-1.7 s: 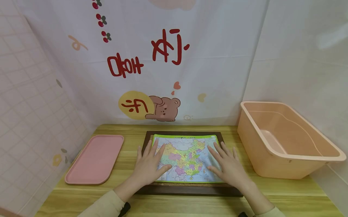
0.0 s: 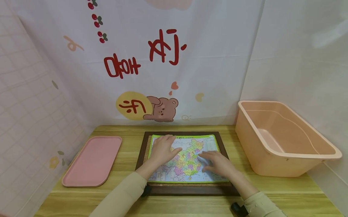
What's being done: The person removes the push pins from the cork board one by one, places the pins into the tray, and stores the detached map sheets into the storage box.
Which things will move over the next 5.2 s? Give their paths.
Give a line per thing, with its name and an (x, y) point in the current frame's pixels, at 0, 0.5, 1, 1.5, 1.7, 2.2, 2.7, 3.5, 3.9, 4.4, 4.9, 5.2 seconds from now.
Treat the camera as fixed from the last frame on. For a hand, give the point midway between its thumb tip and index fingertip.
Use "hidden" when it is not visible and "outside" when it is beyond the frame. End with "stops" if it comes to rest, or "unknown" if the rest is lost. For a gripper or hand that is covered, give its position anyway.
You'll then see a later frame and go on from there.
left hand: (179, 143) (182, 141) (182, 136) (181, 135) (181, 134) (181, 135) (182, 135) (182, 139) stops

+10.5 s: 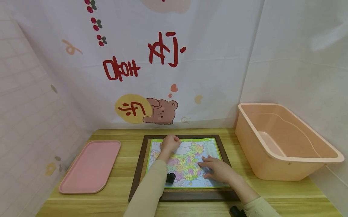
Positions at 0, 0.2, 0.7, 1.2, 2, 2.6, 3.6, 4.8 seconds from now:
small metal push pin: (180, 140) (180, 141) (181, 142) (182, 142) (179, 143) (171, 144) (148, 147) (113, 149)
left hand: (180, 143) (180, 143) (181, 142) (182, 143) (178, 145) (170, 147) (148, 149) (111, 151)

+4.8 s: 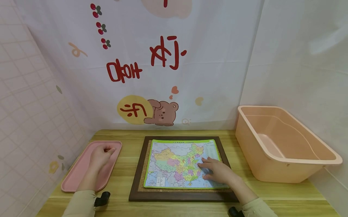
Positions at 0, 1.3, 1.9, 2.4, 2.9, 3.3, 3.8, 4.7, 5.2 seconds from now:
small metal push pin: (115, 148) (107, 156) (108, 157) (108, 158) (109, 158) hidden hidden (108, 158) (108, 158)
left hand: (113, 150) (104, 158) unknown

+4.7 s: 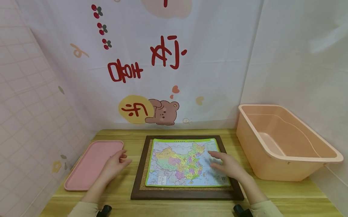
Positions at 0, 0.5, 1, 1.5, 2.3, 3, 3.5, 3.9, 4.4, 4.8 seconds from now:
left hand: (128, 157) (134, 159) (137, 161) (139, 163) (140, 166) stops
right hand: (210, 159) (214, 155) (217, 153) (219, 150) (220, 149) (219, 150) (217, 150) (216, 150) (218, 149) (220, 146)

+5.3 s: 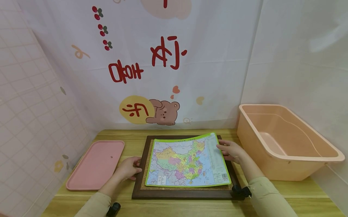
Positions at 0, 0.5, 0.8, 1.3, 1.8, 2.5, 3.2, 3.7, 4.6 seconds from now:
green-bordered map sheet: (187, 160) (187, 160) (187, 160) (187, 160) (187, 158) (189, 155) (189, 154) (190, 152) (194, 145)
right hand: (219, 144) (218, 144) (218, 144) (218, 144) (219, 144) (222, 143) (224, 141) (227, 139) (233, 132)

